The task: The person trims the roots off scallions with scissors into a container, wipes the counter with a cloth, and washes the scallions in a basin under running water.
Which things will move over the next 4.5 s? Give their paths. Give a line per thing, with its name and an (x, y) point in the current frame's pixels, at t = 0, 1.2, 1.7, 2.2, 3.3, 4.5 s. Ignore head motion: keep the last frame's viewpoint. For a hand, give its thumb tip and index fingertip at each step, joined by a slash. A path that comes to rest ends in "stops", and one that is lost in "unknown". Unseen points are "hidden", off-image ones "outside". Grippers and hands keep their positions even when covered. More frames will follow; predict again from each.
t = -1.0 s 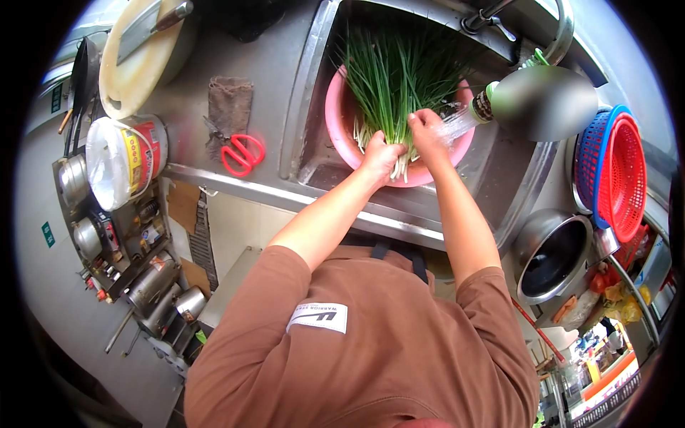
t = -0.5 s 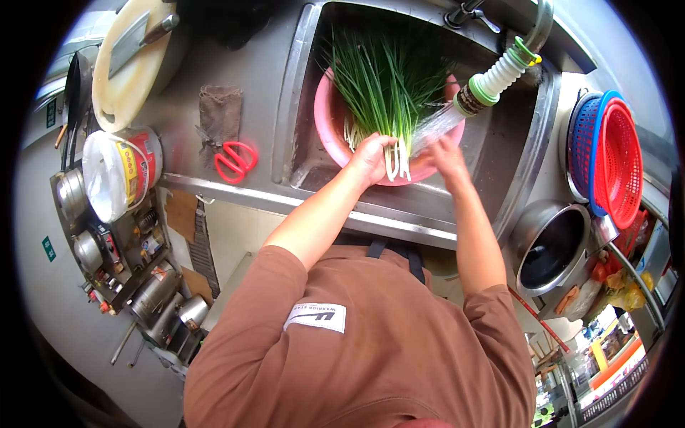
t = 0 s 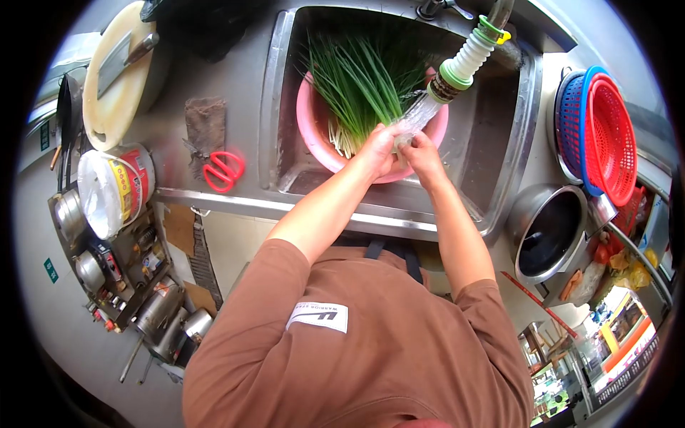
bunch of green scallions: (382, 104) (406, 146) (413, 135) (399, 118) (107, 100) (109, 105)
left hand: (403, 125)/(409, 123) (384, 90)/(394, 93) (362, 115)/(370, 138) (420, 129)/(420, 123) (102, 99)/(93, 103) (371, 121)/(382, 124)
right hand: (401, 143)/(399, 128) (434, 203)/(431, 208) (437, 181)/(431, 185) (439, 170)/(423, 170) (374, 133)/(383, 119) (389, 126)/(387, 120)

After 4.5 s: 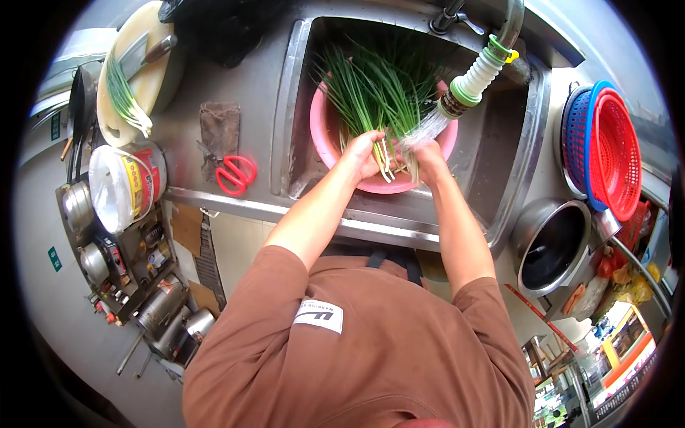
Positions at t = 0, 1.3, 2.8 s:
bunch of green scallions: (383, 124) (386, 111) (118, 94)
left hand: (382, 132)/(393, 136) (400, 115)/(405, 120) (117, 95)/(119, 97)

